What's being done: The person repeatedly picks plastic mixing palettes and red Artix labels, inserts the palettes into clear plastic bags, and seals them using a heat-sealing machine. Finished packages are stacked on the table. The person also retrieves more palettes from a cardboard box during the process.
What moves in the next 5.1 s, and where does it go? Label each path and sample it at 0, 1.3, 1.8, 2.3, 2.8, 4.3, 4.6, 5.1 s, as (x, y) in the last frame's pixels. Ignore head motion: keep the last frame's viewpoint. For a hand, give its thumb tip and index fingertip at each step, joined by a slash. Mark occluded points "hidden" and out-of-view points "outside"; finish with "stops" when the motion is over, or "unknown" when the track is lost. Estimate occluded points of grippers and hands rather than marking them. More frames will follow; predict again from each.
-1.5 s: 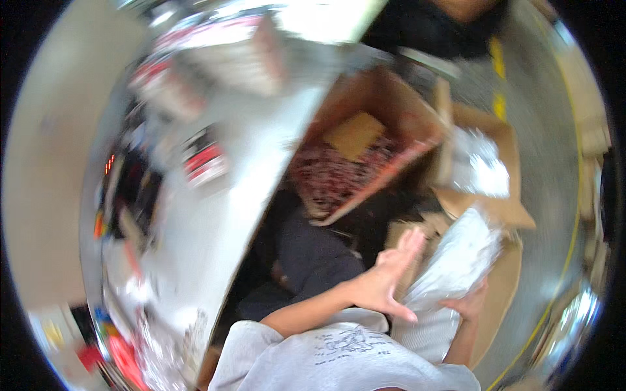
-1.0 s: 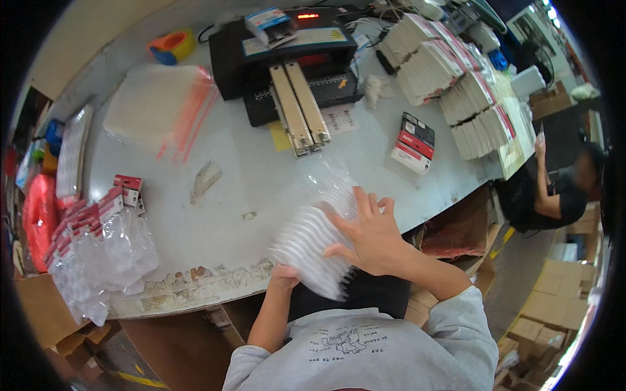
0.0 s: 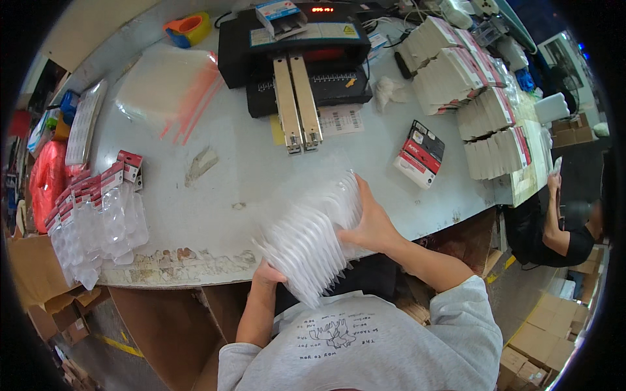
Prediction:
stack of bagged white palettes: (311, 239) (329, 240) (336, 233) stops
red Artix header label: (420, 154) (420, 154) (420, 154) (420, 154) (419, 155) (310, 182) (304, 187) (282, 143)
bagged white palette: hidden hidden hidden hidden hidden (311, 236) (312, 245) (307, 197)
right hand: (337, 229)/(357, 174) (363, 254)/(374, 212) (400, 150)/(402, 130) (383, 94)/(384, 79) (426, 147)/(436, 135) (348, 199)/(346, 205) (344, 201)/(347, 211) (332, 155)/(330, 163)

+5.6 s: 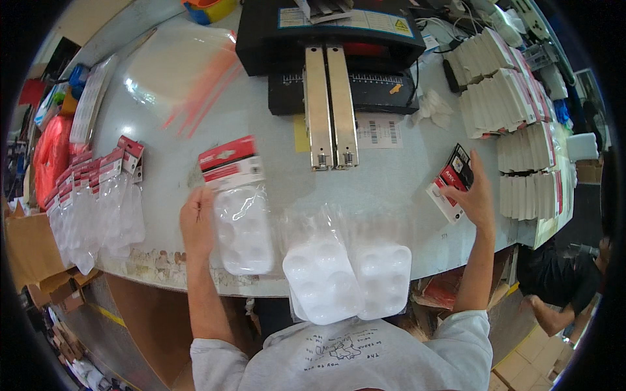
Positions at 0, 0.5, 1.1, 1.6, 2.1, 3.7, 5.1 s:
red Artix header label: (231, 163) (174, 182) stops
bagged white palette: (244, 230) (188, 230) stops
red Artix header label: (452, 182) (461, 193) (359, 229) (325, 217) (304, 157) (196, 179) (196, 179)
bagged white palette: hidden (325, 286) (329, 288) (323, 287) (326, 229) (200, 234) (200, 234)
metal stapler magazine rail: hidden hidden hidden hidden hidden (323, 168) (322, 204)
metal stapler magazine rail: hidden hidden hidden hidden hidden (346, 167) (344, 196)
left hand: (219, 188)/(218, 190) (308, 257)/(305, 260) (317, 250)/(317, 254) (290, 230)/(294, 246) (289, 174)/(297, 193) (314, 169)/(313, 158) (275, 183)/(272, 172)
right hand: (435, 182)/(460, 148) (443, 203)/(455, 175) (360, 242)/(372, 221) (373, 234)/(370, 242) (360, 172)/(356, 177) (344, 166)/(353, 148) (350, 44)/(358, 40)

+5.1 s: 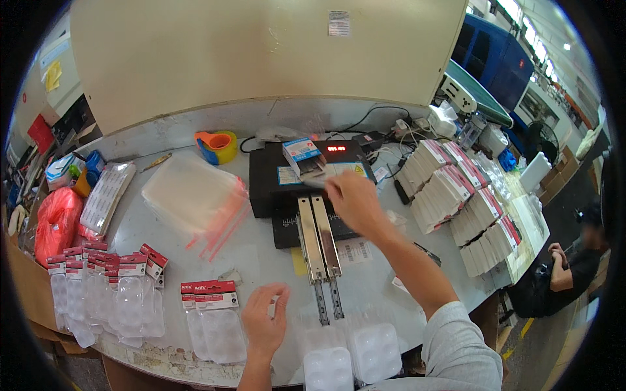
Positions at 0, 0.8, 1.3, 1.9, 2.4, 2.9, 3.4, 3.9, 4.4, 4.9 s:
metal stapler magazine rail: (321, 303) (321, 303) (321, 303) (321, 303) (321, 299) (314, 278) hidden hidden hidden hidden
strip of staples: (315, 182) (308, 322) (306, 321) (323, 293) hidden hidden hidden hidden hidden hidden
left hand: (287, 293)/(284, 286) (291, 324)/(288, 320) (288, 324)/(286, 320) (330, 326)/(314, 316) (324, 318)/(310, 307) (311, 285)/(294, 275) (271, 341)/(259, 342) (294, 343)/(279, 345) (292, 348)/(280, 352) (274, 349)/(265, 351)
right hand: (326, 194)/(331, 190) (346, 308)/(350, 301) (338, 322)/(342, 293) (335, 310)/(331, 295) (346, 323)/(346, 305) (339, 309)/(340, 288) (319, 273)/(323, 251) (382, 295)/(407, 260) (384, 285)/(410, 247) (381, 284)/(407, 247)

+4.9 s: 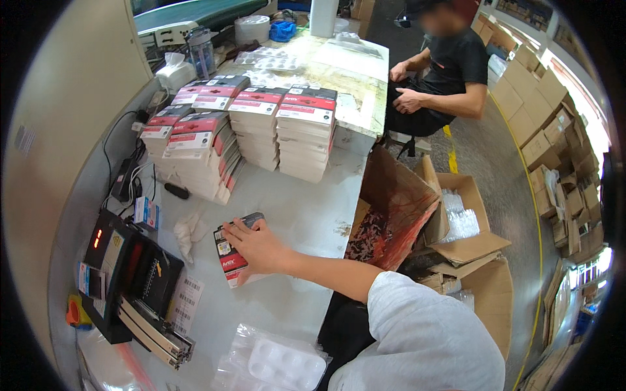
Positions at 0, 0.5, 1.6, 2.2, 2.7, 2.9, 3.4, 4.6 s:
red Artix header label: (243, 249) (241, 248) (203, 365) (197, 384) (196, 379) (197, 376) (198, 376) outside
bagged white palette: hidden hidden (267, 382) outside outside outside outside outside
left hand: outside outside (234, 389)/(236, 379) (229, 381)/(235, 378) outside/(222, 390) outside/(221, 390) outside (236, 385)/(222, 390)
right hand: (243, 284)/(227, 231) (239, 286)/(224, 233) (227, 374)/(216, 347) (223, 375)/(222, 356) (205, 340)/(217, 341) (232, 355)/(241, 356) (234, 359)/(240, 359) (259, 258)/(242, 209)

